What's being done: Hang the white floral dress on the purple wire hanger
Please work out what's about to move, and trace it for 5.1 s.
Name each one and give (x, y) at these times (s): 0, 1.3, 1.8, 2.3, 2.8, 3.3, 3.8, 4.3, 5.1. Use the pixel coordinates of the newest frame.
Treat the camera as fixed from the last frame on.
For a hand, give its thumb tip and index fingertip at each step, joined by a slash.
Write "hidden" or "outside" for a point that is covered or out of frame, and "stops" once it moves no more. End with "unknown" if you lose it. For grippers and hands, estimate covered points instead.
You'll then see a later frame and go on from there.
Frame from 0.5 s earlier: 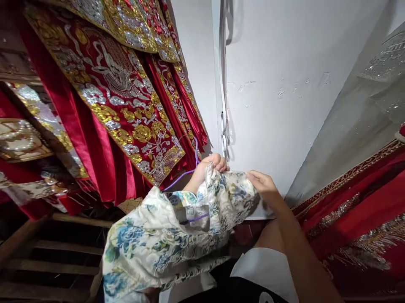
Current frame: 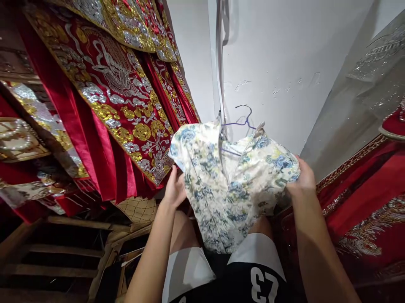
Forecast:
white floral dress: (228, 181) (217, 190) (231, 182) (228, 180) (227, 185) (234, 176) (239, 171) (231, 193) (224, 220)
purple wire hanger: (242, 130) (236, 139) stops
right hand: (289, 152)/(276, 153) (232, 199)/(236, 211) (230, 209)/(233, 218) (232, 203)/(233, 212) (244, 153)/(245, 159) (238, 162)/(237, 170) (238, 169)/(237, 177) (245, 197)/(248, 207) (226, 198)/(219, 199)

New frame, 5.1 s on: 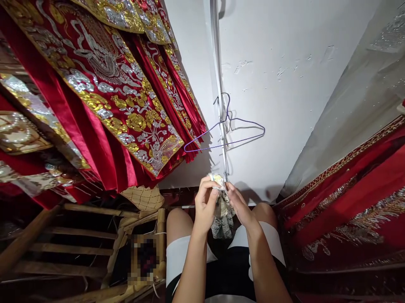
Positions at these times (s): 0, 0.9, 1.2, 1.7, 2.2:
white floral dress: (221, 209) (244, 216) (225, 197) (226, 196) (232, 188)
purple wire hanger: (226, 130) (226, 130) (226, 130) (226, 130) (241, 136)
left hand: (216, 188)/(220, 189) (238, 223)/(236, 222) (212, 210)/(213, 207) (209, 206)/(203, 211) (195, 173)/(201, 171)
right hand: (224, 188)/(218, 188) (243, 195)/(246, 195) (236, 163)/(242, 161) (235, 149)/(233, 153) (251, 155)/(256, 160)

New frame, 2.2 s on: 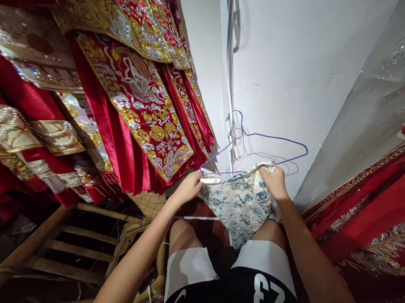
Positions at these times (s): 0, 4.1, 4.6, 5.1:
white floral dress: (239, 200) hidden (222, 183) (226, 189)
purple wire hanger: (250, 150) hidden hidden (229, 144)
right hand: (259, 168)/(264, 174) (234, 216)/(221, 209) (228, 215)/(221, 213) (239, 206)/(233, 215)

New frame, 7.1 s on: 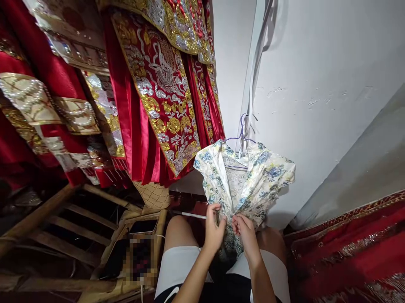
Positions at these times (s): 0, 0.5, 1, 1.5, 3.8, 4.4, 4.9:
white floral dress: (240, 187) (245, 186) (245, 184) (246, 185) (239, 183) (245, 183) (249, 189)
left hand: (221, 217)/(219, 208) (233, 224)/(235, 221) (233, 224)/(231, 228) (235, 227)/(235, 229) (229, 148)/(231, 152) (195, 149)/(195, 153) (200, 185)/(202, 176)
right hand: (233, 215)/(234, 225) (232, 214)/(231, 222) (232, 212)/(232, 223) (246, 191)/(244, 199) (250, 188)/(247, 195) (241, 211)/(239, 223) (248, 213)/(245, 222)

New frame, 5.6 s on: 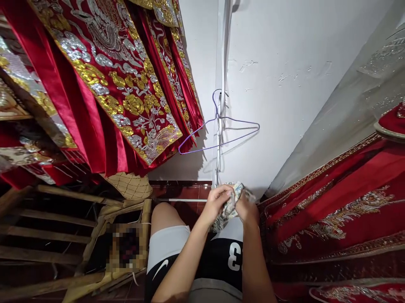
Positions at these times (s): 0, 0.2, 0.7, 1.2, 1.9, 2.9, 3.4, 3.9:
white floral dress: (231, 202) (229, 201) (216, 207) (211, 203) (211, 188) (218, 171) stops
purple wire hanger: (218, 130) (218, 130) (218, 130) (218, 130) (218, 130) (218, 130) (216, 122) (214, 122)
left hand: (231, 190)/(232, 195) (235, 193)/(239, 192) (205, 180)/(212, 193) (204, 198)/(202, 199) (178, 159)/(182, 160) (188, 134)/(194, 132) (176, 128)/(178, 127) (175, 137)/(179, 138)

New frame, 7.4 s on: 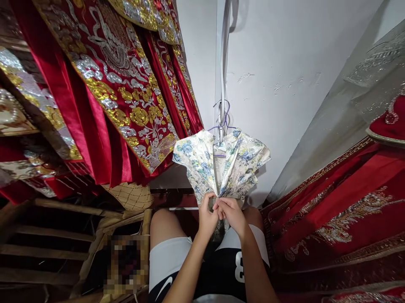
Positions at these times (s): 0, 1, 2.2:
left hand: (217, 202)/(218, 198) (223, 185)/(225, 180) (185, 182)/(185, 176)
right hand: (214, 198)/(214, 211) (229, 146)/(224, 154) (219, 192)/(217, 202)

